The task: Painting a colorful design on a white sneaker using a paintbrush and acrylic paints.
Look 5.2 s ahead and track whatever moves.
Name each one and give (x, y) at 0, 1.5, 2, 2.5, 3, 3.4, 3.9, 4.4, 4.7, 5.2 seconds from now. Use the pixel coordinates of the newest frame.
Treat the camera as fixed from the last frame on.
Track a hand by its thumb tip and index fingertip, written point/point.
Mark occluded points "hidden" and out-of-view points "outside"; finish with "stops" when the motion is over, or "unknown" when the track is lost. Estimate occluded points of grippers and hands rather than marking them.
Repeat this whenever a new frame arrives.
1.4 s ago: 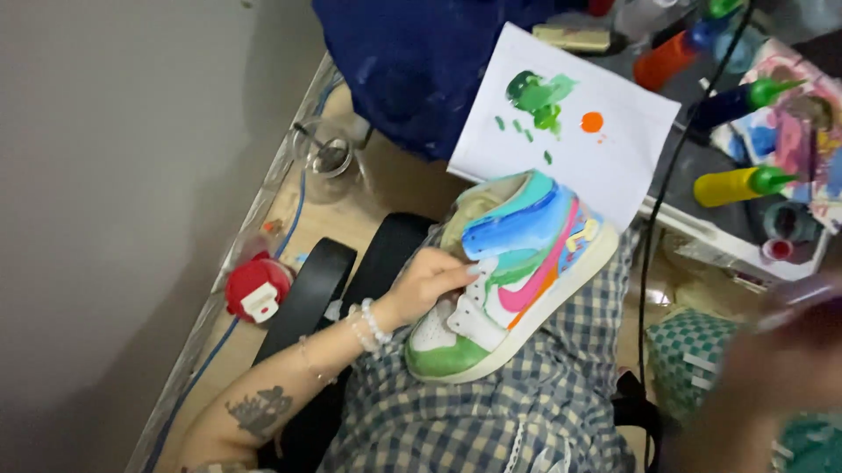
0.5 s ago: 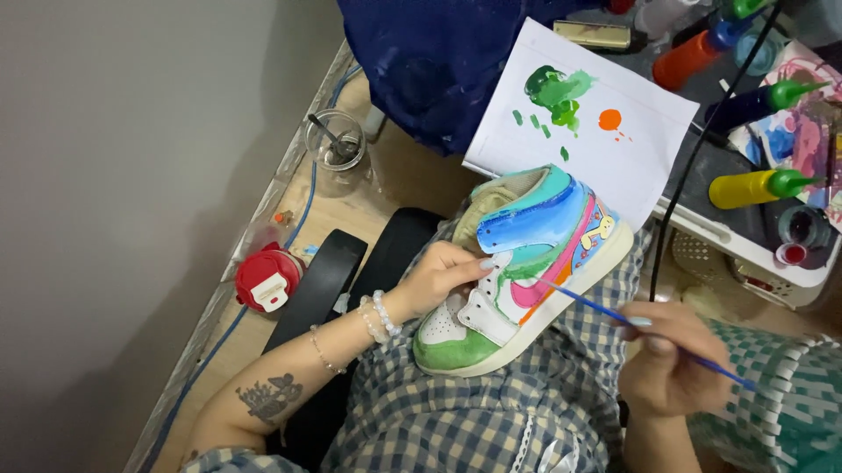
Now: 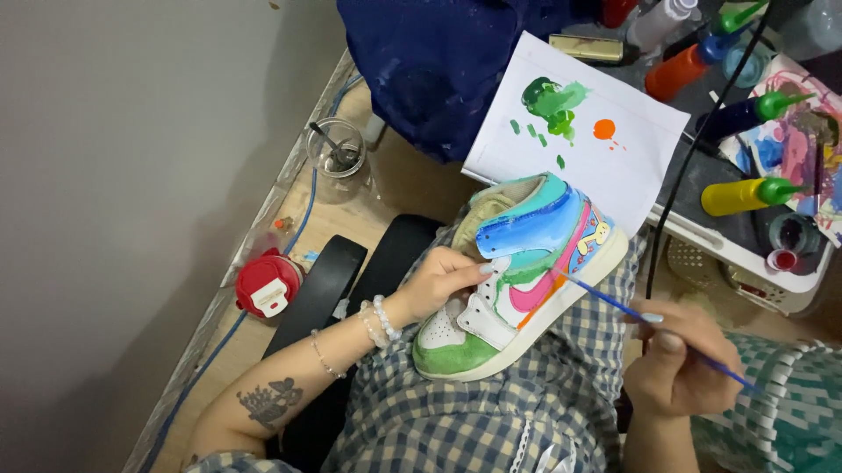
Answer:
blue paintbrush: (647, 323) (663, 300) (644, 298) (639, 296) (650, 284) (627, 293) (632, 313) (612, 317) (609, 317) (818, 133)
left hand: (489, 271)/(474, 300) (491, 270)/(473, 299) (490, 270)/(471, 300) (490, 270)/(474, 301) (491, 270)/(474, 299) (490, 270)/(471, 300) (491, 269)/(472, 299) (492, 269)/(471, 299) (492, 268)/(473, 298) (487, 270)/(458, 294)
right hand: (665, 332)/(649, 320) (662, 288)/(646, 297) (644, 290)/(629, 286) (636, 290)/(622, 283) (642, 275)/(632, 271) (635, 286)/(620, 287) (631, 310)/(619, 307) (614, 318)/(605, 312) (609, 315)/(601, 313) outside

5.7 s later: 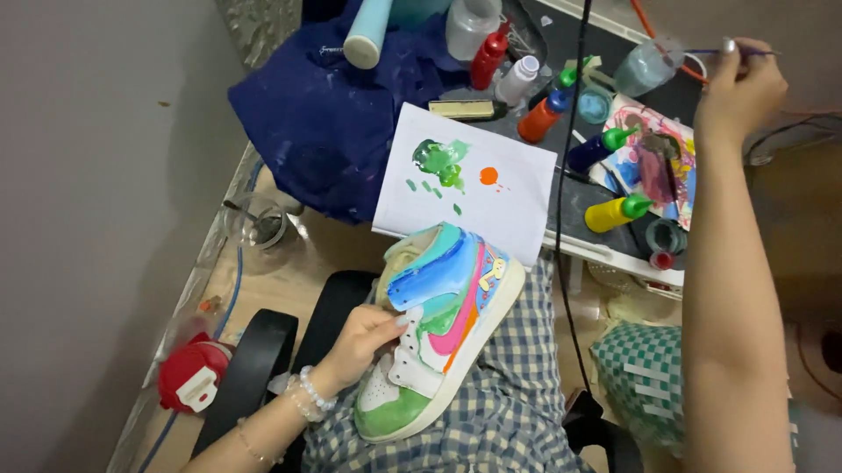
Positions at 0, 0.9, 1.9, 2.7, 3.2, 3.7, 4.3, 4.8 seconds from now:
blue paintbrush: (721, 53) (525, 177) (531, 168) (544, 176) (550, 329) (537, 340) (535, 337) hidden
left hand: (407, 321)/(393, 353) (416, 314)/(404, 347) (418, 313)/(410, 342) (417, 313)/(404, 343) (415, 315)/(403, 347) (415, 316)/(404, 347) (415, 316)/(402, 348) (415, 316)/(389, 348)
right hand: (732, 46)/(723, 51) (531, 170)/(522, 174) (533, 160)/(520, 164) (568, 171)/(560, 180) (560, 325)/(548, 321) (547, 336)/(536, 338) (539, 330)/(530, 330) (724, 222)/(704, 238)

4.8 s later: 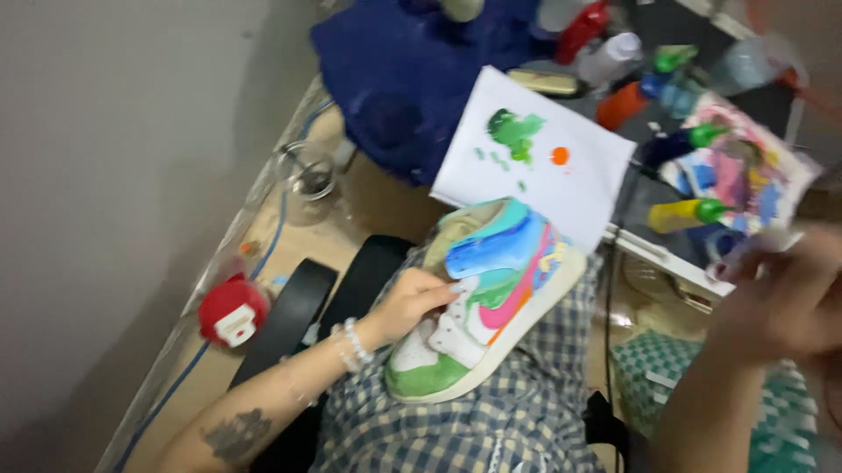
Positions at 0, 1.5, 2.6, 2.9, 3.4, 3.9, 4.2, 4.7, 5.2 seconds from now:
blue paintbrush: hidden (594, 148) (606, 327) (604, 328) (594, 333) (591, 329) (601, 317) (599, 307) (571, 291)
left hand: (460, 289)/(430, 316) (467, 286)/(452, 316) (466, 289)/(443, 318) (465, 289)/(452, 318) (464, 290)/(438, 318) stops
right hand: (814, 241)/(787, 255) (593, 136)/(577, 147) (628, 329)/(609, 325) (624, 327)/(603, 325) (613, 336)/(594, 332) (599, 326)/(586, 323) (606, 318)/(592, 314) (588, 299)/(580, 302) (561, 284)/(557, 290)

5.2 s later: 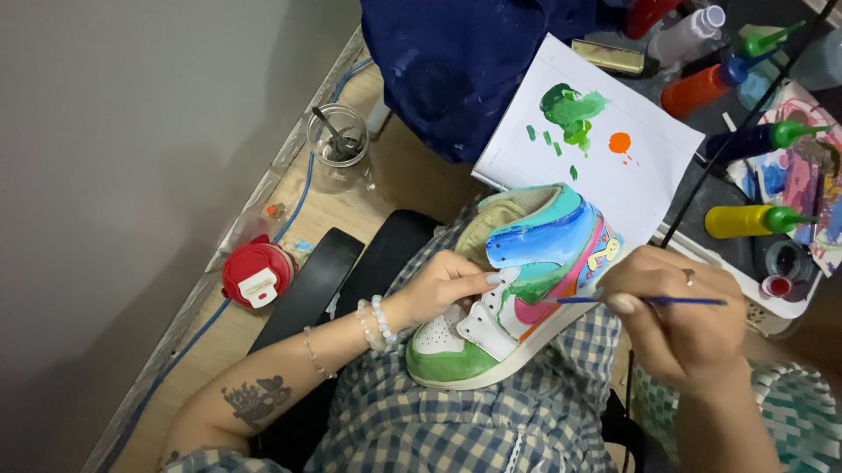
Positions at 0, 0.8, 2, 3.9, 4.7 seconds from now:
blue paintbrush: (629, 301) (597, 266) (661, 284) (721, 368) (664, 360)
right hand: (620, 292)/(611, 297) (573, 270)/(589, 268) (658, 277)/(643, 281) (803, 407)/(763, 386) (679, 364)/(652, 347)

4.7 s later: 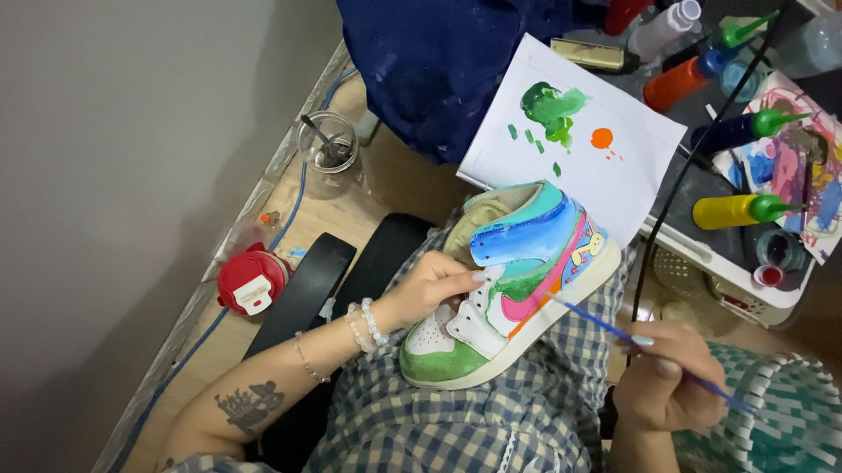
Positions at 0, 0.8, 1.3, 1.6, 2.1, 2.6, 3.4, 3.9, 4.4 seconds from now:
blue paintbrush: (647, 351) (593, 365) (575, 377) (571, 370) (556, 386) (576, 368) (556, 388) (641, 371) (682, 132)
right hand: (661, 355)/(636, 339) (604, 376)/(586, 368) (575, 387)/(567, 376) (574, 387)/(569, 366) (552, 394)/(548, 373) (582, 380)/(569, 362) (552, 396)/(547, 380) (697, 406)/(667, 408) (718, 128)/(694, 129)

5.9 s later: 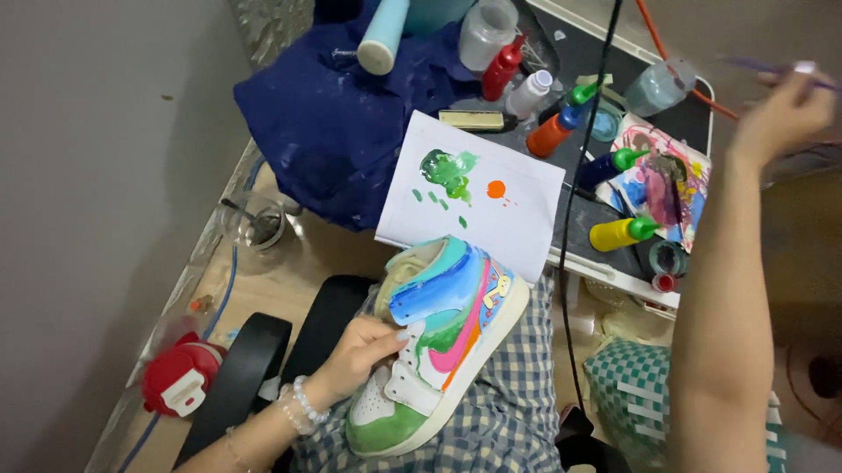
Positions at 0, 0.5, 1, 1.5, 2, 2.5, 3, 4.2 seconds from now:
blue paintbrush: (783, 72) (535, 206) (529, 188) (587, 291) (504, 420) (498, 422) (491, 434) (492, 420)
left hand: (408, 336)/(398, 368) (413, 327)/(393, 364) (413, 329)/(403, 361) (411, 332)/(381, 362) (408, 332)/(381, 365) (408, 334)/(375, 363) (409, 334)/(386, 367) (411, 335)/(384, 366)
right hand: (800, 70)/(781, 72) (550, 201)/(537, 204) (534, 184)/(521, 186) (619, 291)/(604, 291) (517, 440)/(505, 416) (506, 443)/(499, 430) (495, 444)/(490, 440) (503, 447)/(499, 430)

